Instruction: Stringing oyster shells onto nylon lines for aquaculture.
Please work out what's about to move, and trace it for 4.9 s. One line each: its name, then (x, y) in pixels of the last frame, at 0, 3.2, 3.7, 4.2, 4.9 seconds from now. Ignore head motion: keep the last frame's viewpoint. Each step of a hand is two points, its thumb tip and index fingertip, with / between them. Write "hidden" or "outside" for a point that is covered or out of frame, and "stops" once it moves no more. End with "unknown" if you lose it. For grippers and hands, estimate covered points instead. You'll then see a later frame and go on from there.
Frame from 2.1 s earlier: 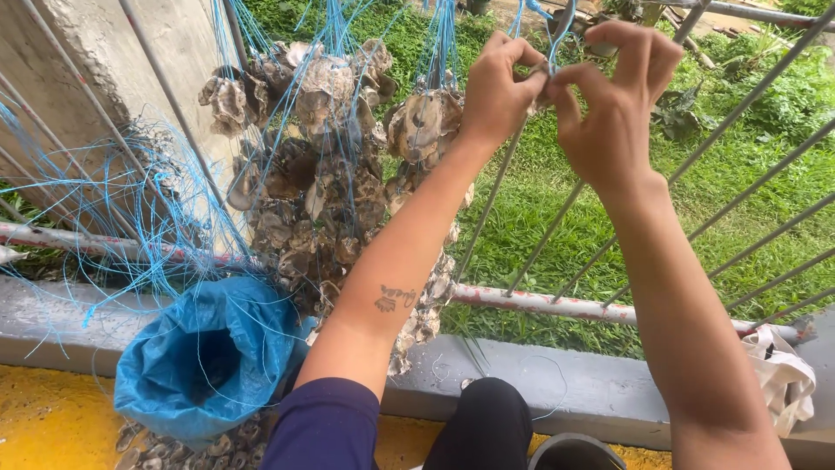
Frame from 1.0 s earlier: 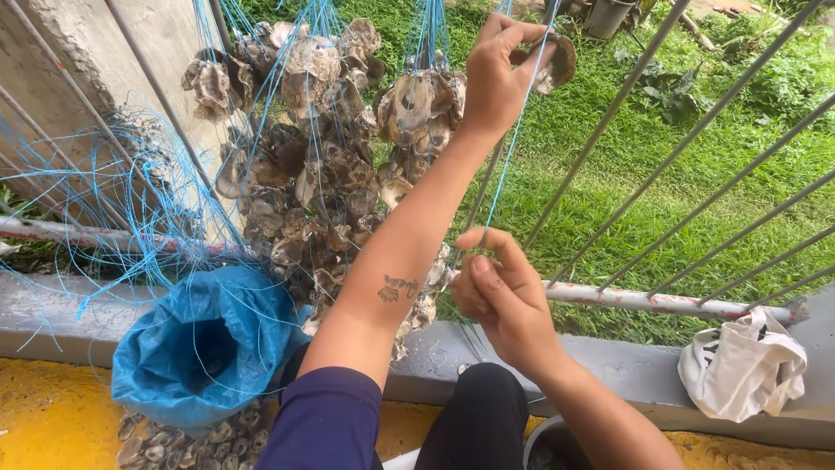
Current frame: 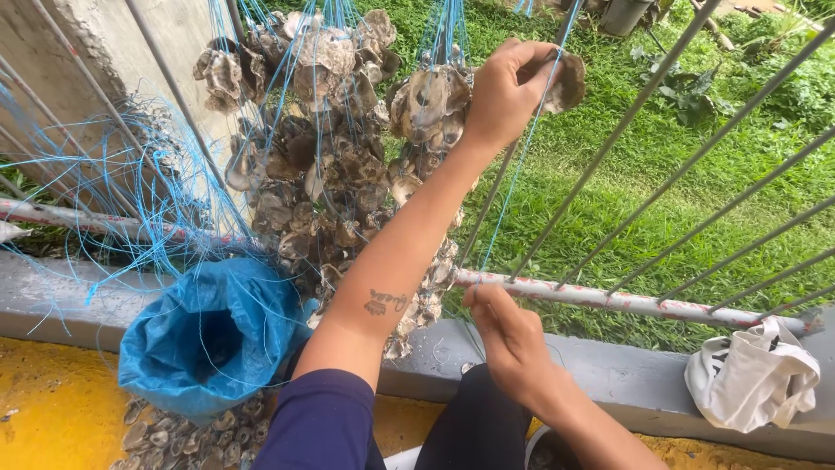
brown oval oyster shell: (564, 82) hidden hidden hidden (520, 82)
pale elongated oyster shell: hidden hidden (166, 342) (189, 279) (351, 272)
blue nylon line: (518, 170) hidden hidden (470, 296) (429, 288)
left hand: (557, 63)/(561, 54) (225, 360)/(212, 371) (175, 341)/(169, 351) (167, 309)/(168, 303) (328, 293)/(328, 295)

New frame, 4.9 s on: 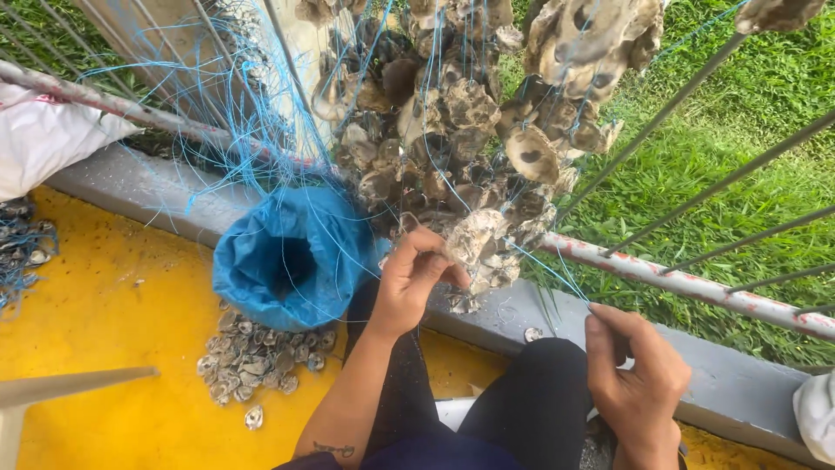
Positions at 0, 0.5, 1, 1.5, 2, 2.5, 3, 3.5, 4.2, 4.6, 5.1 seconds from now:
pale elongated oyster shell: (472, 239) (487, 241) (529, 285) (545, 320) (562, 322) (601, 273) (662, 184) (678, 151) (665, 156) (675, 160) (692, 156)
blue nylon line: (561, 274) (564, 274) (542, 276) (544, 286) (608, 334) (660, 415) (649, 292) (689, 226) (698, 201) (738, 156) (778, 73)
left hand: (444, 257)/(443, 259) (459, 264)/(458, 264) (478, 299)/(494, 293) (503, 321)/(518, 312) (589, 344)/(588, 306) (624, 296)/(610, 250) (685, 200)/(672, 153) (707, 162)/(687, 143) (696, 167)/(670, 149) (705, 174)/(678, 154) (713, 159)/(709, 134)
right hand: (593, 316)/(599, 307) (594, 313)/(602, 303) (559, 309)/(562, 300) (578, 304)/(552, 307) (613, 333)/(594, 308) outside outside/(681, 465) outside/(645, 434) (674, 232)/(692, 194) (804, 131)/(792, 118) (778, 104)/(745, 93)

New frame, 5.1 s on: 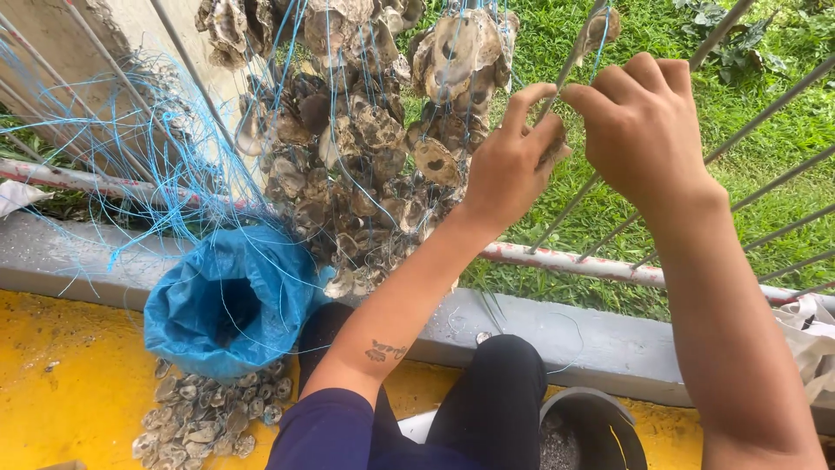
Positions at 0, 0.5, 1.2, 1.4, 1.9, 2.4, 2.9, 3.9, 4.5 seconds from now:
pale elongated oyster shell: (552, 150) (550, 134) (554, 139) (546, 137) (551, 139) (566, 152) (561, 151) (538, 129) (538, 129)
blue nylon line: (590, 81) (588, 102) (593, 103) (574, 123) (553, 178) (552, 220) (537, 239) (548, 240) (532, 208)
left hand: (568, 150)/(559, 131) (574, 145)/(563, 128) (580, 148)/(562, 135) (571, 143)/(558, 133) (580, 147)/(560, 131) (591, 155)/(575, 145) (583, 152)/(570, 145) (540, 222)/(533, 163) (548, 283)/(545, 274)
right hand: (595, 103)/(572, 98) (593, 129)/(587, 128) (575, 139)/(584, 130) (572, 165)/(584, 160) (542, 277)/(527, 256) (527, 330)/(515, 325) (502, 372)/(491, 368) (542, 331)/(530, 319) (538, 317)/(538, 301)

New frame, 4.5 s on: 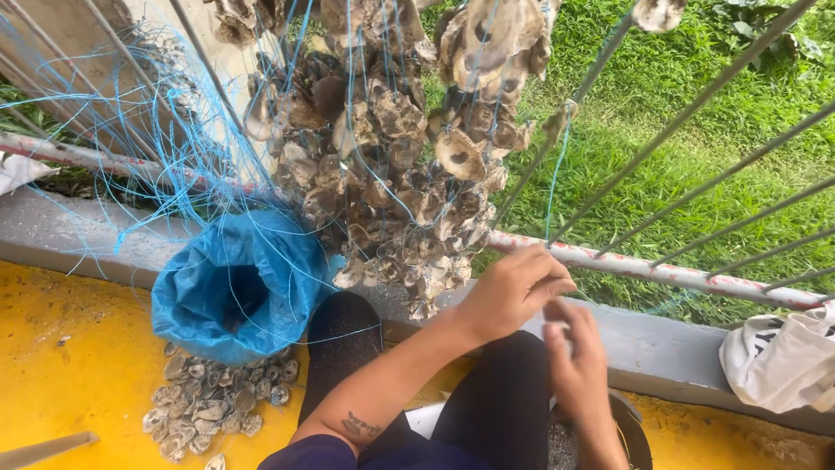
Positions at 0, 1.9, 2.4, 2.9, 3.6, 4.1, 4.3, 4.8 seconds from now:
small whitish oyster shell: hidden hidden hidden (211, 271) (502, 272) stops
blue nylon line: (552, 209) hidden hidden (574, 326) (544, 274) (553, 277) stops
left hand: (567, 290)/(563, 281) (264, 295)/(255, 296) (239, 286)/(228, 290) (205, 281)/(187, 268) (487, 278)/(500, 270) (494, 282)/(506, 272) (493, 280)/(502, 272) (492, 281)/(500, 271)

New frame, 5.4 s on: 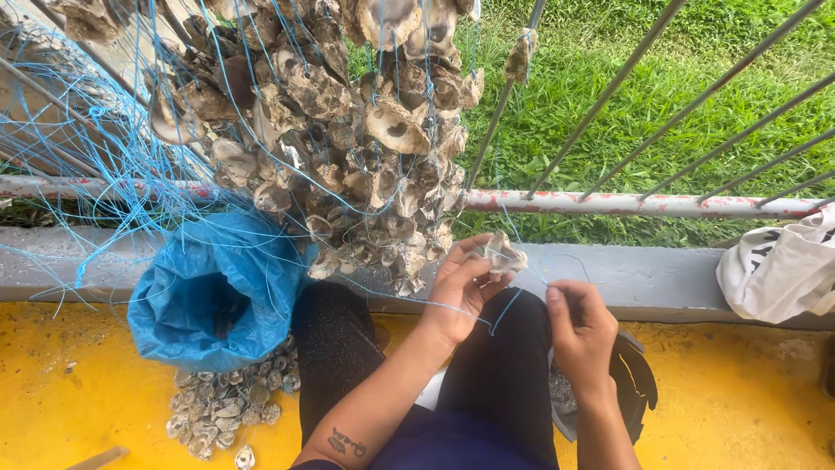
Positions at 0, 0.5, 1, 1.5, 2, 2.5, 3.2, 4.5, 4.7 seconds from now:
small whitish oyster shell: (504, 255) (520, 275) (508, 296) (510, 289) (509, 242) (513, 181) (508, 189) (508, 218) (511, 221)
blue nylon line: (522, 242) (508, 235) (492, 252) (529, 297) (531, 308) (524, 281) (559, 225) (555, 138) (563, 142)
left hand: (486, 262)/(490, 240) (503, 282)/(501, 252) (525, 313)/(532, 260) (517, 294)/(511, 282) (511, 251)/(507, 234) (513, 188)/(513, 163) (512, 193)/(510, 175) (524, 222)/(527, 197) (525, 225)/(527, 202)
right hand: (555, 292)/(557, 287) (511, 296)/(536, 261) (516, 286)/(516, 281) (539, 311)/(541, 306) (543, 377)/(543, 368) (525, 405)/(527, 399) (572, 310)/(575, 303) (532, 193)/(538, 183) (535, 201)/(543, 195)

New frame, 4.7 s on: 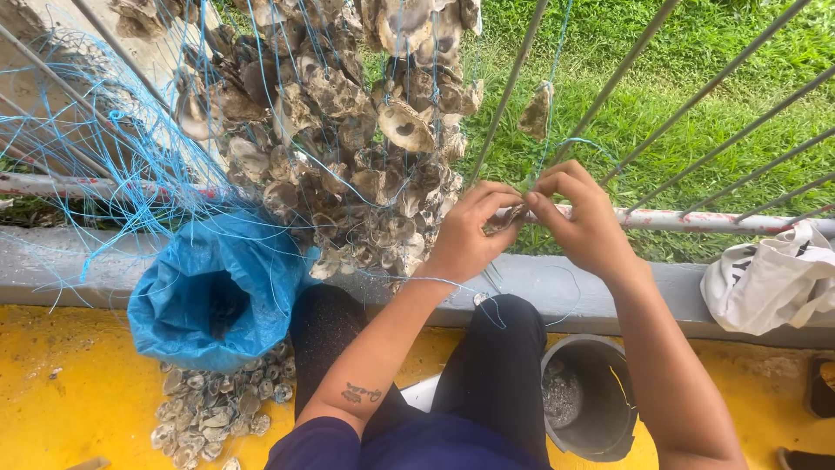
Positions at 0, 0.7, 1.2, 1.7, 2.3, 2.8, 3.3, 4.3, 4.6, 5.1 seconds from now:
small whitish oyster shell: (508, 215) (501, 212) (501, 214) (499, 219) (475, 150) stops
blue nylon line: (555, 146) (501, 269) (495, 283) (491, 288) (523, 231) (512, 236) (512, 238) (511, 249) (518, 248) (517, 239)
left hand: (520, 223)/(522, 201) (509, 217)/(507, 198) (507, 222)/(505, 204) (505, 226)/(507, 206) (504, 294)/(533, 279) (515, 300)/(519, 292) (396, 325)/(404, 313) (263, 303)/(251, 313) (257, 305)/(251, 312) (226, 310)/(221, 312)
right hand: (530, 200)/(536, 195) (497, 368)/(501, 366) (487, 402)/(489, 397) (498, 411)/(479, 395) (547, 314)/(549, 305) (566, 331)/(548, 306) (569, 312)/(564, 308) (536, 342)/(523, 332) (544, 347)/(532, 337) (539, 317)/(533, 309)

